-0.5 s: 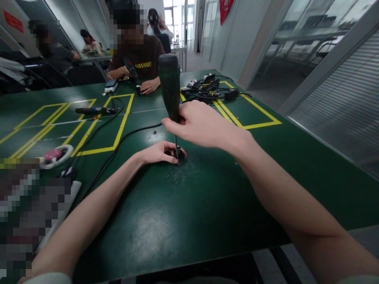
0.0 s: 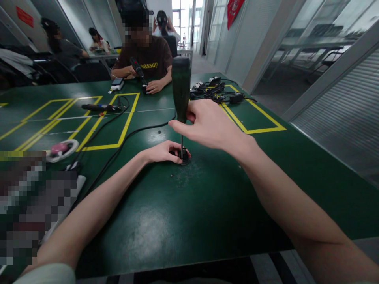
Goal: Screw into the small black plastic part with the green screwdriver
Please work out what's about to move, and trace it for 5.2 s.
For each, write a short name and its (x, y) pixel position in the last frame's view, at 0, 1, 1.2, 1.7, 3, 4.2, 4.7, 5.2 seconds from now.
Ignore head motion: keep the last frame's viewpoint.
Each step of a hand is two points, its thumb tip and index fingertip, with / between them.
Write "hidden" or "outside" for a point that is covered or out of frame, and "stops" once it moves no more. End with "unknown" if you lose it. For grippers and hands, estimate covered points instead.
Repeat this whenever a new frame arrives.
left hand: (184, 164)/(190, 158) (184, 164)/(190, 158) (184, 164)/(191, 158) (184, 164)/(190, 158) (184, 164)/(191, 157) (186, 145)/(190, 157) (185, 147)/(191, 153) (185, 150)/(190, 148)

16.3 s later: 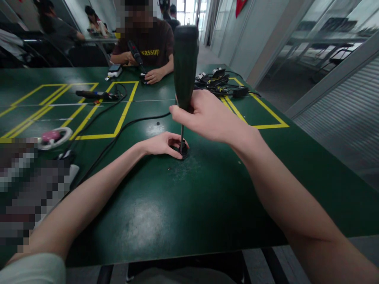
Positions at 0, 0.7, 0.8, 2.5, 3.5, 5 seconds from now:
green screwdriver: (184, 82) (188, 85) (188, 85) (183, 89) (182, 93) (186, 95)
left hand: (183, 161)/(187, 150) (187, 163)/(187, 152) (190, 160)/(188, 153) (187, 138)/(190, 138) (189, 141)/(190, 142) (185, 115)/(192, 114)
right hand: (170, 111)/(183, 117) (173, 114)/(184, 117) (173, 114)/(184, 116) (177, 127)/(177, 119) (181, 116)/(174, 117) (184, 114)/(182, 122)

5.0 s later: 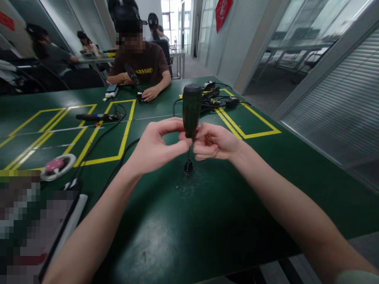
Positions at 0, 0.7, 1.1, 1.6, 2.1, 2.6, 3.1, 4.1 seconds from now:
left hand: (192, 141)/(198, 139) (200, 141)/(192, 119) (200, 147)/(186, 83) (198, 147)/(195, 84) (190, 143)/(204, 83) (191, 145)/(204, 80) (194, 143)/(199, 79) (193, 140)/(197, 73)
right hand: (190, 138)/(190, 146) (196, 172)/(190, 156) (190, 173)/(185, 164) stops

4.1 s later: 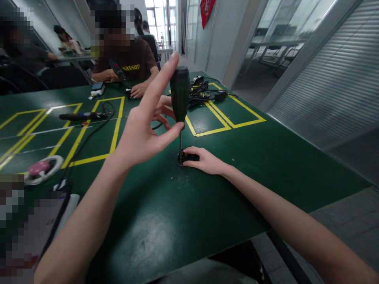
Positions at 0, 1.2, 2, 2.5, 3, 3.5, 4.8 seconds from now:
left hand: (183, 127)/(179, 56) (183, 130)/(189, 62) (183, 129)/(185, 55) (187, 131)/(185, 54) (184, 131)/(188, 60) (185, 131)/(180, 60) (188, 133)/(190, 62)

